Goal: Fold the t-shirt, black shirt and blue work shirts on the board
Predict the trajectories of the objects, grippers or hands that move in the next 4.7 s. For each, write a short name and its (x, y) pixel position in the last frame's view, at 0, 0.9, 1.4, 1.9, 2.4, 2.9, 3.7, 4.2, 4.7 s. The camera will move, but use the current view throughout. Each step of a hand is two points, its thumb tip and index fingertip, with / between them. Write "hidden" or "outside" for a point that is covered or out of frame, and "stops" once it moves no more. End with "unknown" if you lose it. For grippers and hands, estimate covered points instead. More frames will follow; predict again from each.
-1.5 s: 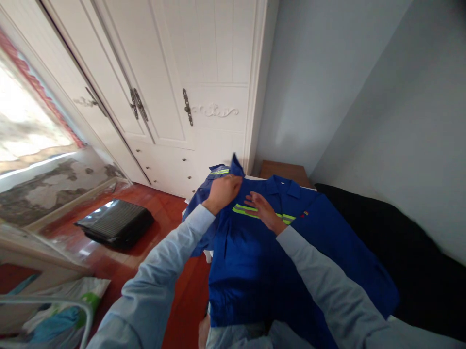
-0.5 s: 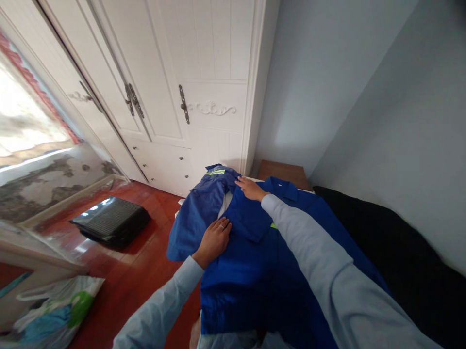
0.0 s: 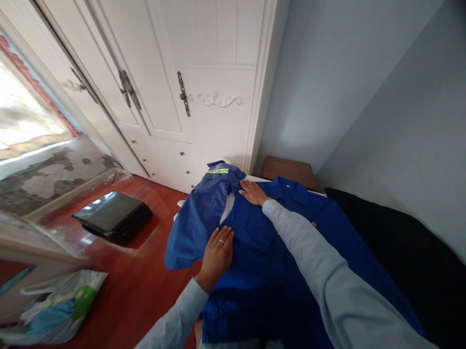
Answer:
left hand: (229, 245)/(238, 232) (229, 245)/(236, 234) (229, 240)/(232, 230) (230, 237)/(233, 227) (235, 222)/(236, 213) (252, 228)/(250, 212) (251, 245)/(245, 227) (226, 243)/(225, 230) (220, 222)/(221, 221)
right hand: (239, 191)/(238, 182) (242, 185)/(244, 182) (249, 195)/(254, 194) (271, 209)/(275, 204) (265, 205)/(266, 201) (245, 192)/(244, 184) (243, 189)/(244, 183) (233, 215)/(231, 204) (236, 215)/(232, 206)

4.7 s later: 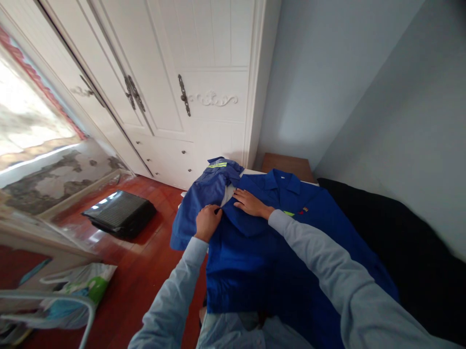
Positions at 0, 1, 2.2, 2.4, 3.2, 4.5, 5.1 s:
left hand: (219, 209)/(220, 209) (240, 217)/(235, 205) (241, 220)/(236, 205) (241, 220)/(235, 206) (259, 193)/(253, 183) (291, 223)/(291, 208) (289, 224)/(293, 214)
right hand: (234, 204)/(230, 196) (240, 194)/(239, 185) (236, 187)/(238, 178) (242, 200)/(240, 187) (310, 203)/(315, 196) (285, 217)/(286, 205) (310, 262)/(311, 238)

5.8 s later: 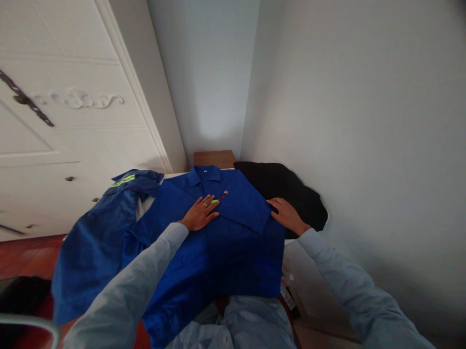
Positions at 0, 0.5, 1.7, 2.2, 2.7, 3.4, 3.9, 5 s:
right hand: (270, 210)/(264, 202) (274, 204)/(267, 199) (276, 203)/(269, 201) (276, 208)/(268, 209) (253, 206)/(251, 192) (253, 216)/(253, 201) (257, 216)/(254, 201) (253, 212)/(253, 199)

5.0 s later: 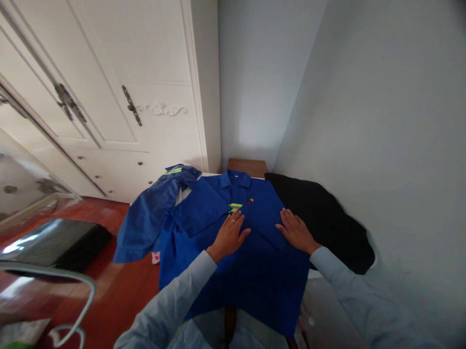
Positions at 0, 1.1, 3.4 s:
left hand: (249, 231)/(246, 217) (183, 292)/(180, 289) unknown
right hand: (277, 226)/(280, 213) (293, 290)/(295, 278) (287, 275)/(284, 271)

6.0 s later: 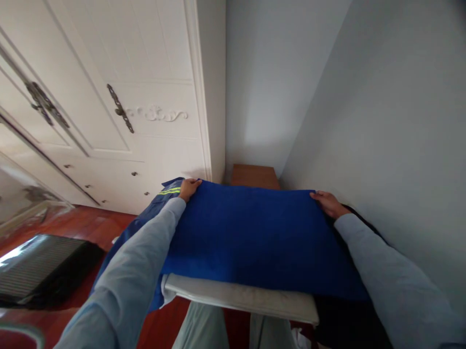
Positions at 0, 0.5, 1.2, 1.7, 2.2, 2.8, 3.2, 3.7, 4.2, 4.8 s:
left hand: (203, 180)/(199, 186) (202, 178)/(200, 183) (246, 210)/(242, 198) (245, 208)/(242, 198) (244, 232)/(242, 217) (212, 232)/(212, 222) (212, 236)/(212, 225) (227, 252)/(225, 234) (230, 236)/(230, 226) (219, 210)/(213, 203)
right hand: (305, 194)/(312, 197) (306, 196)/(308, 200) (247, 213)/(248, 202) (258, 213)/(257, 201) (241, 232)/(240, 217) (298, 251)/(296, 235) (297, 250)/(297, 236) (280, 254)/(281, 238) (274, 242)/(275, 232) (259, 215)/(262, 205)

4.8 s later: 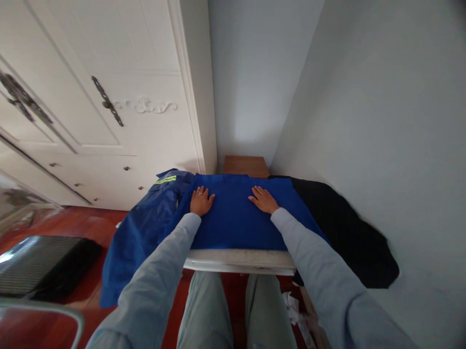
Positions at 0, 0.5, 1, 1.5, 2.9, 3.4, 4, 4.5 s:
royal blue short-sleeved work shirt: (242, 209) (242, 209) (242, 209) (242, 209) (241, 209) (234, 211) (235, 220) (250, 225)
left hand: (213, 195)/(207, 189) (213, 195)/(207, 189) (214, 195)/(207, 189) (208, 191)/(208, 187) (251, 251)/(258, 237) (254, 241)/(259, 235) (224, 259)/(224, 246) (159, 253)/(158, 252)
right hand: (249, 196)/(252, 189) (273, 189)/(278, 183) (273, 190)/(278, 184) (272, 190)/(279, 184) (259, 263)/(255, 259) (290, 238)/(283, 237) (336, 233)/(319, 239) (295, 197)/(291, 200)

